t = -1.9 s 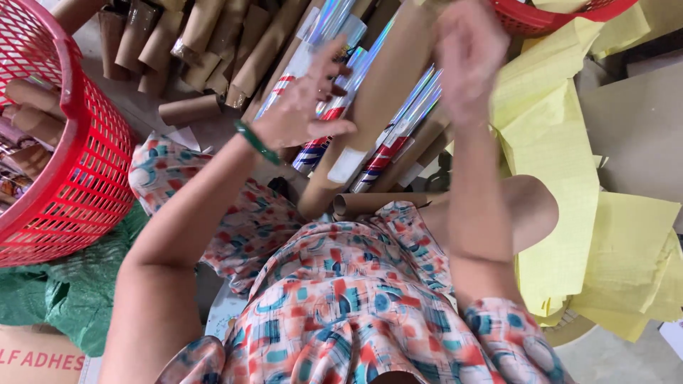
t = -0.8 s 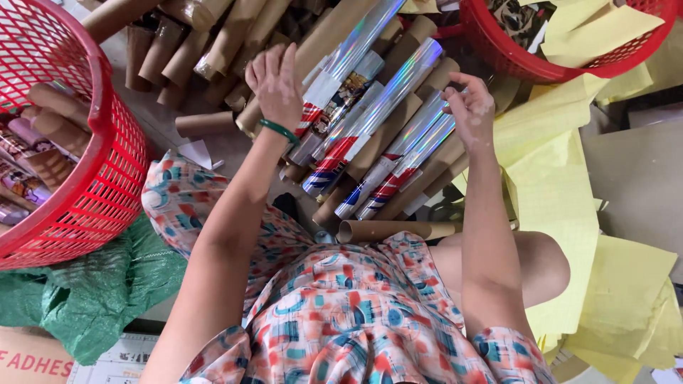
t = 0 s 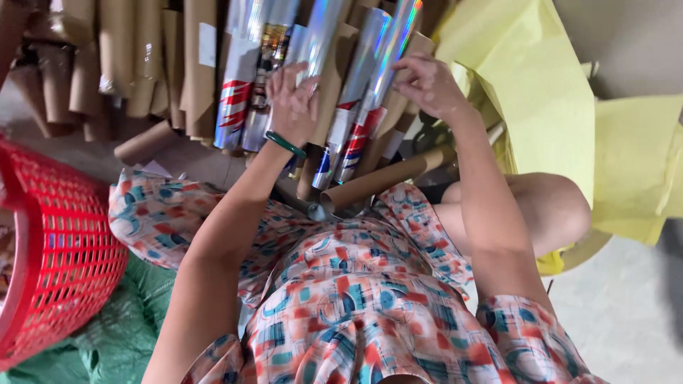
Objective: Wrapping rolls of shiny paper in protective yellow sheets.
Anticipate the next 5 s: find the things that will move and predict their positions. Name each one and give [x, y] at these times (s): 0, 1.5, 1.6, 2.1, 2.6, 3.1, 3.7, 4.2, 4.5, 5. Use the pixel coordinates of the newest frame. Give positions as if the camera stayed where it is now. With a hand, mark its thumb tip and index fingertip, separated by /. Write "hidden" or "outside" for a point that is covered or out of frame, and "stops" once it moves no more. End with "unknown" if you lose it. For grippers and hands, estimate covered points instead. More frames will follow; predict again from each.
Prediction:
long brown cardboard tube: [386, 177] [382, 168] [381, 168] [361, 152] [403, 71] [354, 81] [354, 79] [373, 80] [400, 80] [403, 84]
holographic roll with red and blue print: [314, 62] [314, 62] [314, 62] [314, 62] [303, 60] [325, 72] [326, 70] [302, 64] [260, 52] [264, 64]
left hand: [313, 96]/[317, 79] [364, 186]/[353, 165] [362, 187]/[351, 168] [346, 156]/[337, 134] [310, 86]/[285, 61] [327, 87]/[307, 65] [328, 77]/[308, 52] [309, 74]/[291, 49] [271, 59]/[251, 23] [353, 106]/[347, 86]
right hand: [398, 84]/[395, 66] [384, 139]/[383, 121] [383, 139]/[383, 121] [367, 162]/[361, 128] [411, 21]/outside [360, 49]/[368, 36] [367, 36]/[373, 22] [395, 41]/[401, 30] [430, 40]/[434, 31] [420, 51]/[429, 39]

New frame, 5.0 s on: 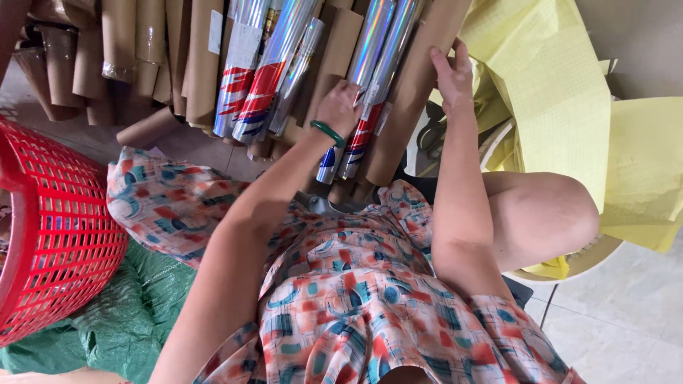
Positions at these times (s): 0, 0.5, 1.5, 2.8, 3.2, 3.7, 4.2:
long brown cardboard tube: [414, 85] [425, 89] [346, 90] [346, 101] stops
holographic roll with red and blue print: [382, 77] [393, 67] [322, 72] [301, 76] [305, 70] [308, 45] [292, 74]
white shipping label: hidden hidden hidden [312, 72] [327, 79] [320, 53] [318, 51]
left hand: [362, 105]/[357, 85] [374, 98]/[368, 86] [317, 77]/[308, 67] [298, 54]/[309, 50] [337, 95]/[309, 47] [334, 64]/[325, 51] [325, 49]/[324, 35]
right hand: [434, 51]/[443, 38] [428, 60]/[441, 48] [364, 43]/[375, 33] [318, 90]/[324, 80] [330, 77]/[338, 71] [346, 61]/[342, 60] [353, 68]/[351, 69]

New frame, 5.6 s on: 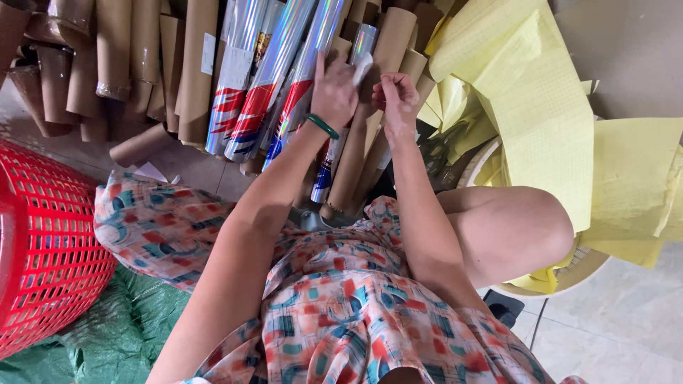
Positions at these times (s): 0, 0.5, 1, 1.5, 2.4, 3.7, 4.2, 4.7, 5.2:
long brown cardboard tube: [369, 112] [369, 112] [369, 112] [369, 112] [369, 112] [369, 112] [386, 97] [385, 101] [380, 108]
white shipping label: [362, 69] [346, 68] [330, 53] [331, 54] hidden [383, 67] [389, 102] [389, 105] [384, 103]
left hand: [352, 89]/[354, 71] [356, 75]/[354, 58] [345, 54]/[346, 42] [345, 53]/[348, 42] [359, 80]/[361, 73] [372, 75]/[379, 72] [368, 118]/[369, 97] [374, 139]/[362, 93] [370, 135]/[361, 103]
right hand: [385, 77]/[383, 78] [373, 71]/[371, 76] [361, 83]/[362, 84] [363, 84]/[362, 85] [365, 77]/[367, 78] [393, 81]/[399, 71] [399, 106]/[405, 98] [396, 106]/[403, 99] [380, 98]/[389, 85]

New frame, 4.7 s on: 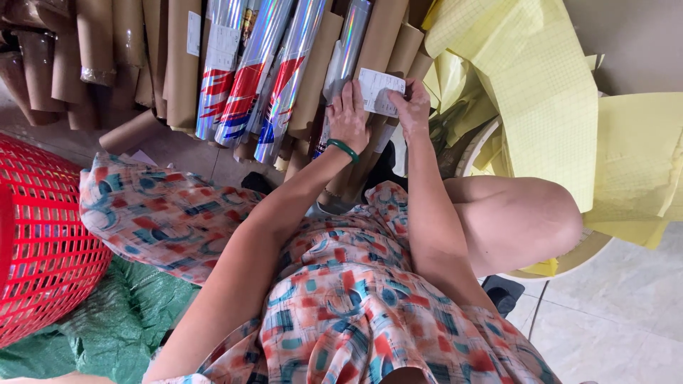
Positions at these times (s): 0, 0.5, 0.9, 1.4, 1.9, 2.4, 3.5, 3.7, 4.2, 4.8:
long brown cardboard tube: [372, 91] [369, 98] [360, 81] [363, 86] stops
holographic roll with red and blue print: [290, 69] [290, 69] [290, 69] [311, 81] [302, 68] [282, 44] [335, 25] [354, 27] [342, 29] [282, 29]
white shipping label: [381, 92] [375, 90] [358, 90] [349, 94] hidden hidden hidden hidden hidden hidden
large yellow paper sheet: [465, 19] [465, 19] [465, 19] [465, 19] [465, 19] [465, 19] [465, 19] [465, 19] [434, 13] outside
left hand: [367, 128]/[352, 80] [362, 125]/[351, 91] [344, 97]/[329, 77] [314, 88]/[289, 66] [311, 49]/[303, 30] [274, 6]/[282, 8] [352, 49]/[340, 19] [368, 59]/[361, 31] [353, 42]/[353, 28] [298, 30]/[295, 23]
right hand: [389, 93]/[396, 85] [371, 86]/[380, 71] [370, 71]/[381, 66] [356, 79]/[373, 57] [311, 121]/[316, 111] [330, 111]/[340, 106] [408, 52]/[437, 22] [407, 53]/[439, 25] [377, 69]/[374, 58] [414, 33]/[417, 32]

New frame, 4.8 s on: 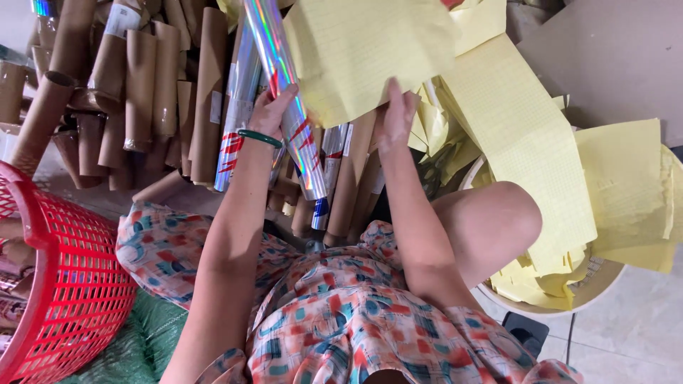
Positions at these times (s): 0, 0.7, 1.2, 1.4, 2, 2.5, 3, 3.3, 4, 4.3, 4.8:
holographic roll with red and blue print: [282, 85] [251, 82] [277, 94] [252, 114] [245, 192] [231, 203] [312, 180] [277, 186] [239, 185] stops
large yellow paper sheet: [368, 53] [353, 145] [271, 163] [258, 170] [266, 134] [266, 144] [246, 170] [256, 166] [281, 181] [271, 188] [255, 193]
left hand: [294, 85]/[293, 80] [273, 86]/[274, 70] [276, 145]/[239, 80] [269, 143]/[238, 109] [250, 204]/[237, 170] [233, 216]/[226, 182] [287, 190]/[276, 164] [277, 197]/[273, 163] [252, 199]/[240, 163] [253, 198]/[242, 163] [244, 196]/[238, 164]
right hand: [392, 80]/[396, 80] [315, 211]/[318, 195] [244, 240]/[239, 221] [279, 180]/[275, 167] [294, 87]/[290, 44] [282, 89]/[285, 70] [311, 101]/[317, 100] [357, 110]/[352, 105] [387, 107]/[397, 99] [380, 104]/[382, 111] [397, 120]/[392, 96]

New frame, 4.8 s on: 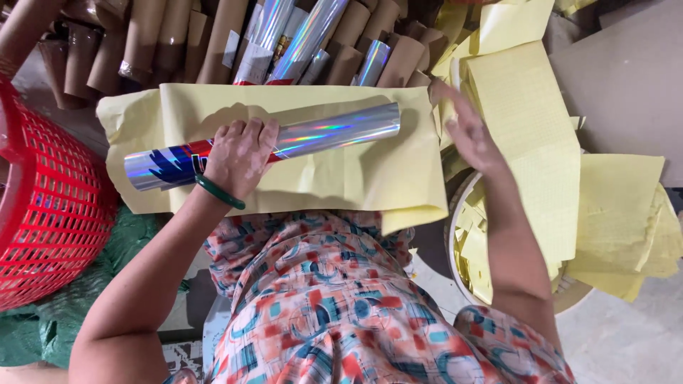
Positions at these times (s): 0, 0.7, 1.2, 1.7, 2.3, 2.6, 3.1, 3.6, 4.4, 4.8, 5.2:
holographic roll with red and blue print: [265, 144] [264, 140] [267, 137] [248, 143] [253, 157] [272, 148] [261, 59] [251, 58] [225, 61] [300, 126] [310, 166]
large yellow paper sheet: [280, 155] [264, 150] [271, 148] [254, 150] [252, 139] [261, 131] [259, 150] [264, 153] [235, 141] [275, 133] [287, 146]
torn yellow paper strip: hidden [418, 208] [440, 200] [456, 118] hidden hidden hidden hidden hidden hidden hidden
left hand: [267, 154]/[271, 120] [266, 154]/[270, 120] [269, 150]/[273, 115] [250, 154]/[252, 121] [269, 175]/[260, 129] [288, 169]/[277, 122] [247, 11]/[270, 33] [246, 31]/[245, 27] [192, 10]/[203, 12] [301, 156]/[293, 96] [313, 183]/[316, 142]
right hand: [442, 116]/[442, 89] [427, 167]/[421, 159] [486, 192]/[488, 186] [479, 119]/[478, 112] [390, 176]/[371, 165] [405, 178]/[391, 168] [327, 201]/[318, 176] [338, 146]/[329, 135] [364, 164]/[351, 121] [384, 138]/[370, 122] [428, 154]/[415, 148]

